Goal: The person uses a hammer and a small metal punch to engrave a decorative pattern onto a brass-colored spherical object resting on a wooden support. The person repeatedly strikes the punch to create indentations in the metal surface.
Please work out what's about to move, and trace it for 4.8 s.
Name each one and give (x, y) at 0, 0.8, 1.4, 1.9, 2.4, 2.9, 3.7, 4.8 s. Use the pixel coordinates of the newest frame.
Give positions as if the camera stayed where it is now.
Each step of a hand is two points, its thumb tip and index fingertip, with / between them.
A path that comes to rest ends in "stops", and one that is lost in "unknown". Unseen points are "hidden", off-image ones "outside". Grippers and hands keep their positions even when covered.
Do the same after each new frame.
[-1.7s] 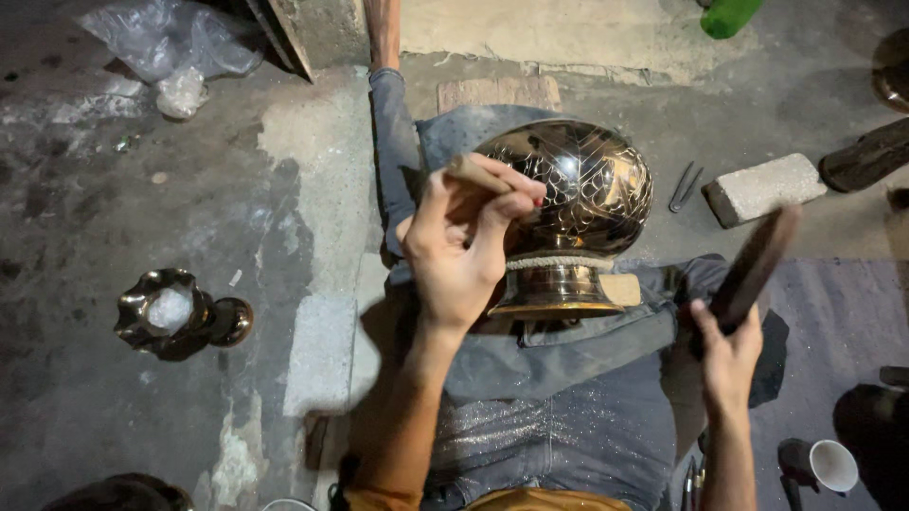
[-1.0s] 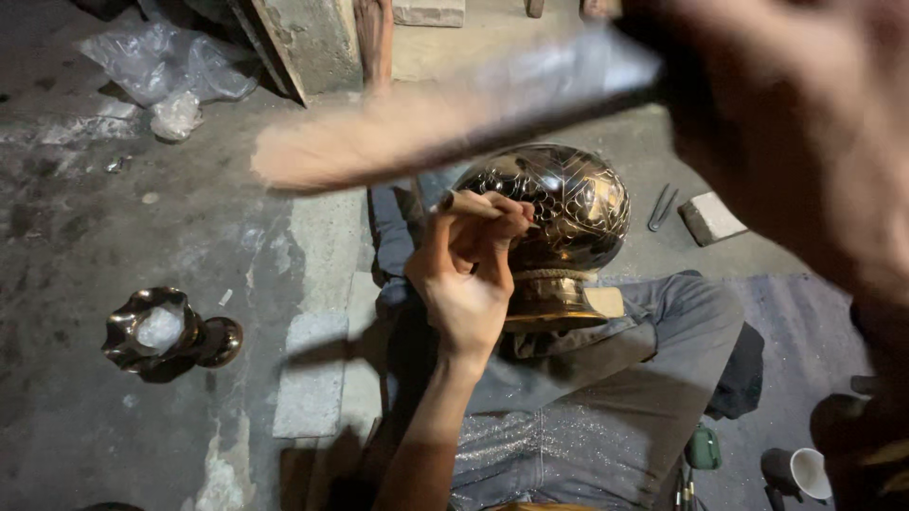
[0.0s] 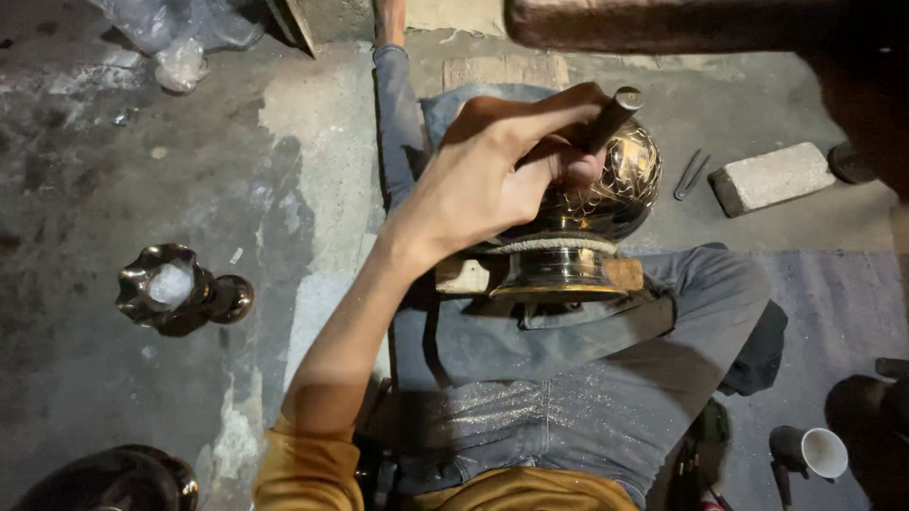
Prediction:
wooden mallet stick: (668, 23) (622, 60) (544, 134) (510, 97) (539, 92) (598, 70) (710, 29) (523, 124)
small metal punch: (608, 122) (571, 136) (515, 189) (502, 172) (508, 165) (512, 160) (586, 130) (502, 187)
left hand: (568, 154)/(602, 109) (559, 154)/(571, 128) (535, 189)/(536, 185) (535, 186)/(519, 179) (536, 179)/(525, 174) (537, 175)/(526, 167) (561, 156)/(587, 135) (519, 186)/(517, 182)
right hand: (687, 94)/(609, 21) (691, 91)/(619, 19) (684, 94)/(608, 31) (679, 83)/(615, 22) (665, 80)/(612, 18) (676, 96)/(629, 28) (692, 101)/(651, 35) (629, 71)/(575, 25)

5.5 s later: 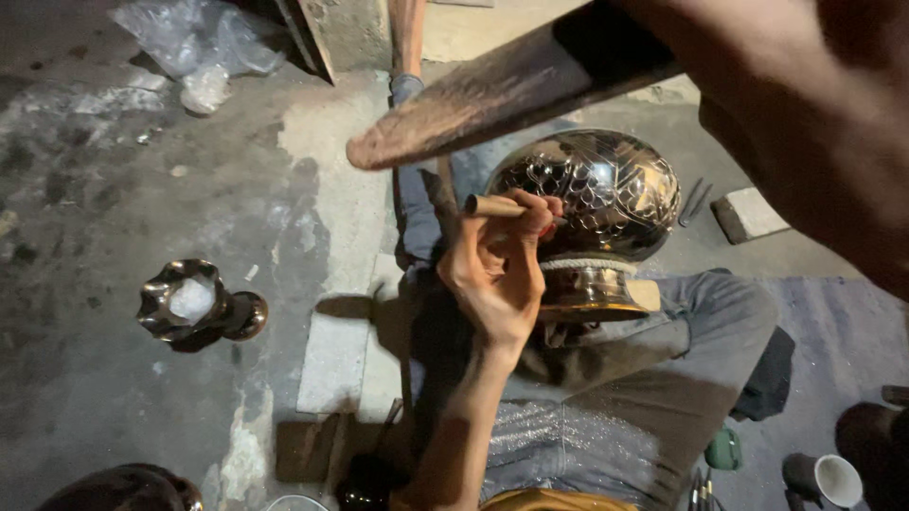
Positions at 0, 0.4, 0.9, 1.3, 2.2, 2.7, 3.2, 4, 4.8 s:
wooden mallet stick: (525, 82) (458, 170) (546, 144) (763, 273) (752, 296) (748, 307) (748, 267) (751, 136) (496, 153)
small metal punch: (500, 207) (502, 207) (517, 196) (411, 181) (514, 183) (599, 186) (646, 216) (597, 197) (505, 192)
left hand: (541, 209)/(523, 211) (537, 211)/(520, 213) (526, 207)/(531, 199) (430, 182)/(422, 176) (542, 209)/(532, 194) (583, 209)/(616, 175) (590, 224)/(658, 196) (567, 207)/(597, 184) (516, 201)/(520, 200)
right hand: (652, 97)/(600, 46) (628, 77)/(536, 56) (667, 123)/(599, 54) (694, 286)/(720, 281) (637, 354)/(652, 351) (694, 340)/(707, 337) (794, 248)/(808, 239) (751, 146)/(752, 121) (610, 110)/(516, 51)

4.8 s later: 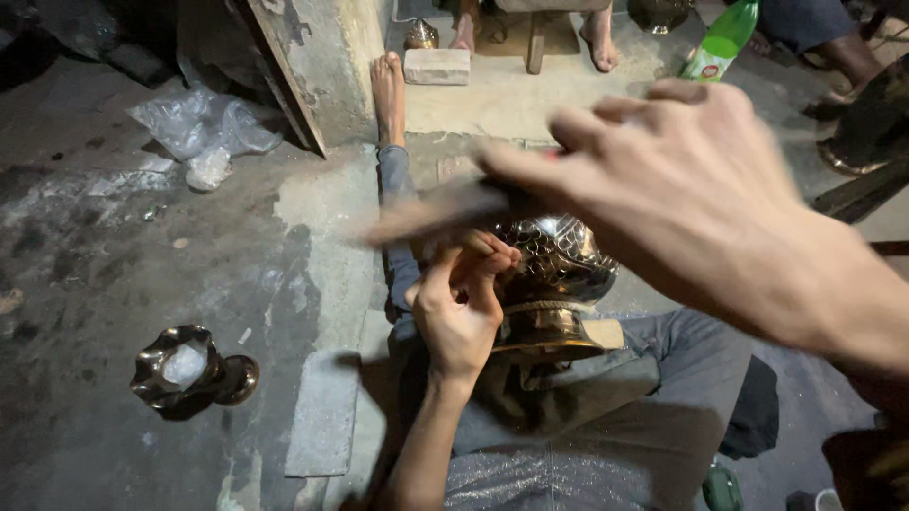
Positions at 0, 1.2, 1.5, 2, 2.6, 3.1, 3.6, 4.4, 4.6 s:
wooden mallet stick: (462, 210) (739, 260) (741, 257) (726, 256) (717, 256) (708, 254) (708, 252) (713, 252) (722, 252)
small metal punch: (480, 244) hidden hidden hidden hidden hidden hidden hidden (596, 304)
left hand: (491, 251)/(494, 250) (748, 485)/(736, 467) (761, 419)/(722, 384) (760, 374)/(718, 344) (766, 380)/(748, 335) (755, 388)/(733, 329) (766, 407)/(718, 349) (768, 439)/(737, 359) (646, 350)/(614, 318)
right hand: (558, 168)/(471, 124) (705, 273)/(748, 272) (710, 270)/(751, 271) (712, 274)/(738, 274) (705, 276)/(732, 274) (704, 278)/(730, 275) (699, 277)/(728, 270) (703, 280)/(734, 268) (708, 278)/(743, 268)

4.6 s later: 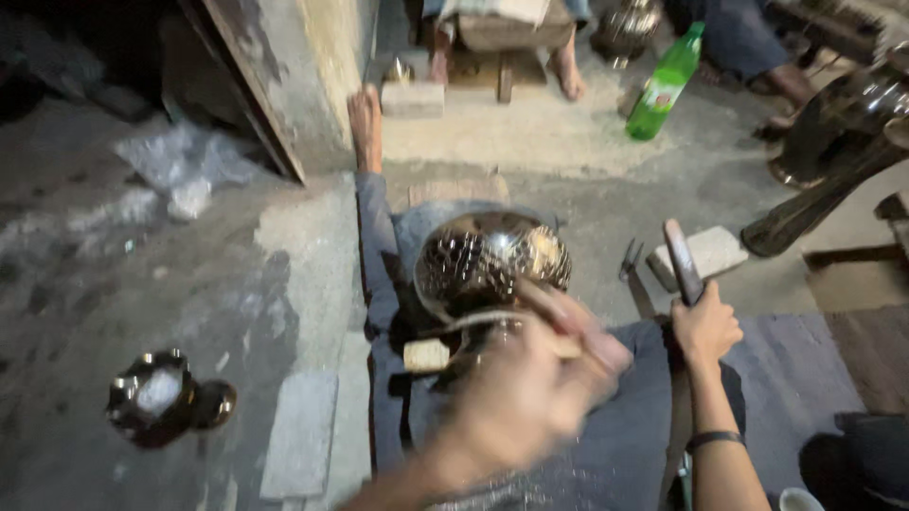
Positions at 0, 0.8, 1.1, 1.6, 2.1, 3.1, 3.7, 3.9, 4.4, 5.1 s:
wooden mallet stick: (683, 265) (677, 270) (669, 275) (657, 279) (671, 307) (700, 229) (686, 248) (700, 278) (763, 278) (736, 231)
small metal punch: (554, 315) (511, 251) (468, 239) (457, 243) (448, 232) (536, 264) (560, 281) (580, 290) (570, 262) (564, 258)
left hand: (598, 356)/(572, 328) (514, 264)/(523, 238) (488, 250)/(483, 233) (478, 260)/(476, 242) (470, 253)/(464, 244) (527, 274)/(538, 251) (536, 299)/(556, 270) (541, 294)/(580, 277) (532, 280)/(579, 248) (531, 280)/(563, 240)
right hand: (672, 291)/(703, 280) (665, 295)/(694, 274) (647, 299)/(678, 286) (641, 303)/(671, 291) (639, 328)/(651, 325) (688, 255)/(707, 219) (697, 249)/(714, 216) (706, 274)/(736, 247) (713, 293)/(738, 259) (689, 235)/(684, 211)

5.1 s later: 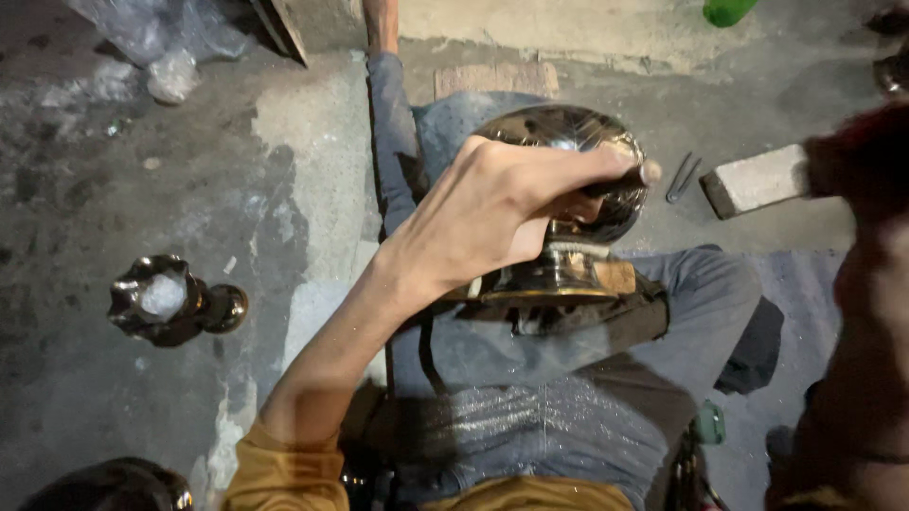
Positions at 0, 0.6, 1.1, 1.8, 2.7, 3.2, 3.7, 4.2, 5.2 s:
wooden mallet stick: (869, 156) (852, 124) (838, 96) (745, 220) (718, 175) (716, 169) (731, 146) (892, 109) (666, 158)
small metal punch: (628, 177) (607, 173) (585, 194) (619, 216) (597, 184) (585, 186) (572, 187) (562, 183) (386, 89)
round engraved brass vase: (557, 187) (557, 187) (557, 187) (557, 187) (557, 187) (557, 187) (557, 187) (557, 187) (536, 193)
left hand: (581, 202)/(634, 154) (579, 202)/(604, 154) (571, 208)/(596, 177) (569, 218)/(626, 189) (554, 202)/(593, 171) (542, 209)/(584, 169) (535, 208)/(566, 175) (522, 200)/(559, 163) (410, 93)/(388, 81)
right hand: (798, 158)/(800, 123) (780, 152)/(774, 99) (795, 169)/(791, 100) (772, 250)/(773, 181) (761, 201)/(773, 140) (753, 160)/(762, 115) (757, 146)/(751, 80) (730, 160)/(729, 90) (625, 186)/(629, 175)

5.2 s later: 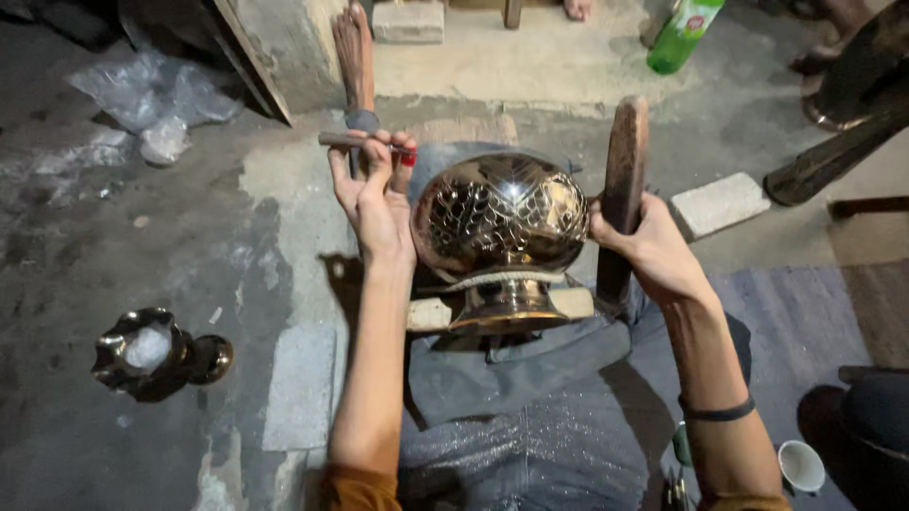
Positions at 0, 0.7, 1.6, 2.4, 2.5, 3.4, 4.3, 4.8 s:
wooden mallet stick: (622, 192) (711, 280) (404, 244) (400, 248) (406, 225) (429, 246) (399, 280) (576, 207)
small metal punch: (362, 143) (455, 208) hidden hidden hidden hidden hidden (427, 230)
round engraved brass vase: (500, 230) (504, 254) stops
left hand: (384, 146)/(365, 136) (488, 222)/(473, 203) (483, 242)/(465, 235) (489, 243)/(469, 239) (493, 243)/(481, 239) (491, 253)/(474, 236) (488, 271)/(468, 253) (459, 242)/(449, 209)
right hand: (588, 218)/(592, 209) (661, 305)/(674, 301) (600, 168)/(473, 147) (555, 191)/(476, 137) (551, 191)/(489, 126) (575, 168)/(449, 157) (599, 193)/(481, 184) (688, 245)/(650, 151)

